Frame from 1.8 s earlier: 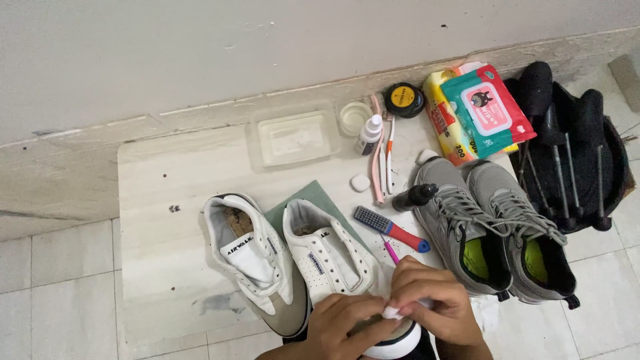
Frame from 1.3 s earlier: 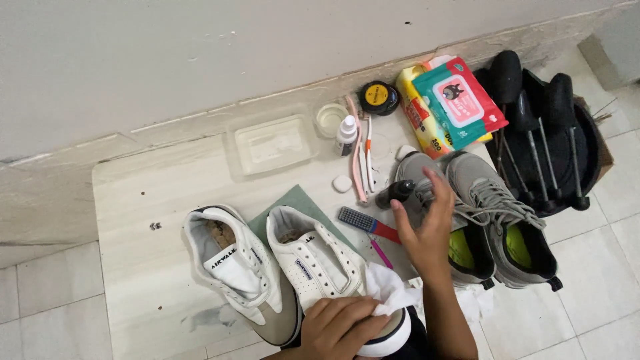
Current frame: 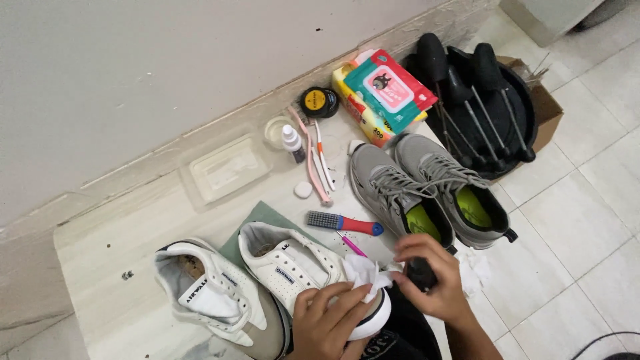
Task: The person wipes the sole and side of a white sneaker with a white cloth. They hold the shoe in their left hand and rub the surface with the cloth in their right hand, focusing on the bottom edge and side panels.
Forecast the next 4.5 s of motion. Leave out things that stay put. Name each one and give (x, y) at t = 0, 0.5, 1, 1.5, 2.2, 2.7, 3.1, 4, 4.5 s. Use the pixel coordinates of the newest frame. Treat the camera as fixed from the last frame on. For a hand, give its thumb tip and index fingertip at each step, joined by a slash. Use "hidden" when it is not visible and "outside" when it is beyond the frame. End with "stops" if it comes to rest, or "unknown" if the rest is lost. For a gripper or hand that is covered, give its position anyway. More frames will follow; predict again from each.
white sneaker with beige toe: (308, 277) (312, 275) (304, 279) (281, 293) (291, 290) (288, 297) (288, 296) (295, 289) (294, 289)
white cloth: (366, 274) (371, 276) (348, 286) (326, 292) (332, 290) (331, 294) (332, 292) (337, 288) (336, 288)
small black bottle: (420, 273) (422, 272) (385, 258) (366, 269) (360, 269) (363, 279) (359, 280) stops
left hand: (367, 325)/(375, 300) (359, 321)/(381, 302) (355, 340)/(369, 306) (344, 354)/(335, 317) (342, 351)/(341, 310) outside/(332, 299) outside/(335, 297) (341, 344)/(338, 291) (341, 346)/(337, 291)
right hand: (391, 274)/(397, 260) (391, 277)/(398, 270) (354, 269)/(359, 259) (355, 299)/(359, 280) (371, 266)/(349, 251) (365, 291)/(353, 286) (352, 289)/(349, 281) (357, 295)/(348, 287) (360, 297)/(349, 286)

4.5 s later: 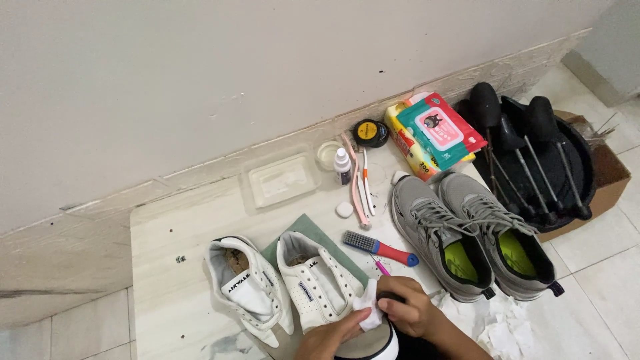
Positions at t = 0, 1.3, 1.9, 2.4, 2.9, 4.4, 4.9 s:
white sneaker with beige toe: (328, 297) (326, 296) (328, 298) (329, 299) (329, 295) (358, 288) (356, 300)
white cloth: (368, 305) (369, 306) (373, 307) (376, 311) (385, 319) (453, 326) (441, 349)
small black bottle: (391, 299) (388, 218) stops
left hand: outside/(367, 309) (360, 323)/(358, 326) outside/(359, 317) outside/(363, 318) (362, 348)/(369, 323) (416, 338)/(412, 317) (413, 340)/(406, 326)
right hand: (391, 316)/(383, 303) (376, 317)/(370, 304) (383, 316)/(377, 312) (389, 321)/(381, 323) (389, 331)/(361, 320) (437, 331)/(437, 328) (432, 345)/(429, 338)

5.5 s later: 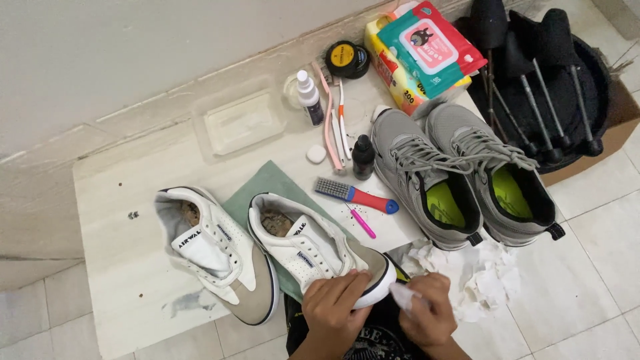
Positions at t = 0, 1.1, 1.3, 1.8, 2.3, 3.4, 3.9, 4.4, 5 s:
white cloth: (404, 297) (394, 312) (396, 309) (401, 301) (398, 305) (392, 309) (401, 302) (403, 302) (425, 286)
right hand: (403, 293)/(409, 296) (390, 314)/(399, 311) (392, 312)/(406, 316) (401, 301)/(401, 290) (393, 301)/(398, 296) (390, 315)/(393, 303) (398, 298)/(400, 291) (399, 296)/(400, 289) (415, 287)/(414, 287)

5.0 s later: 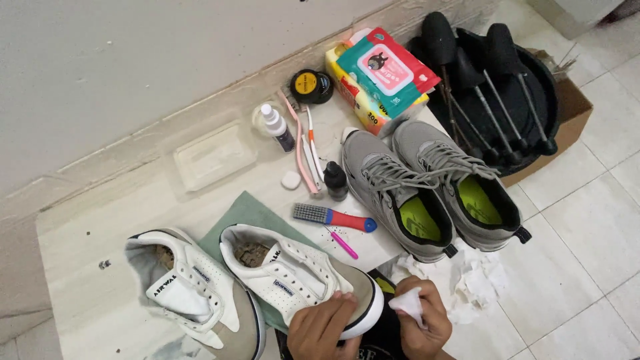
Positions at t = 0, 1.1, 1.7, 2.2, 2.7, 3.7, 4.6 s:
white cloth: (408, 304) (392, 312) (399, 301) (383, 321) (389, 312) (379, 322) (375, 325)
left hand: (345, 317)/(357, 302) (351, 309)/(354, 285) (356, 298)/(354, 286) (352, 296)/(352, 284) (351, 295)/(351, 286) (357, 299)/(354, 285) (354, 305)/(354, 285)
right hand: (398, 307)/(398, 306) (377, 315)/(378, 303) (387, 296)/(394, 291) (377, 327)/(392, 323) (389, 313)/(396, 312) (375, 324)/(373, 309) (373, 337)/(374, 317)

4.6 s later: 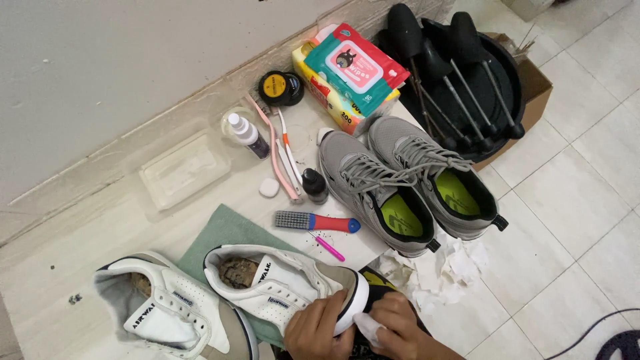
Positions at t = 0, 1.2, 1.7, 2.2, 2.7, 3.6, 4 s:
white cloth: (368, 327) (375, 330) (380, 323) (378, 322) (393, 301) (383, 322) (382, 327)
left hand: (345, 311)/(344, 291) (334, 312)/(344, 292) (339, 306)/(345, 292) (342, 310)/(348, 292) (369, 302)/(354, 289) (353, 299)/(354, 289) (356, 303)/(354, 290)
right hand: (367, 339)/(366, 319) (367, 341)/(386, 334) (371, 334)/(390, 327) (373, 334)/(391, 329) (383, 302)/(385, 296) (390, 331)/(396, 329) (392, 335)/(395, 328)

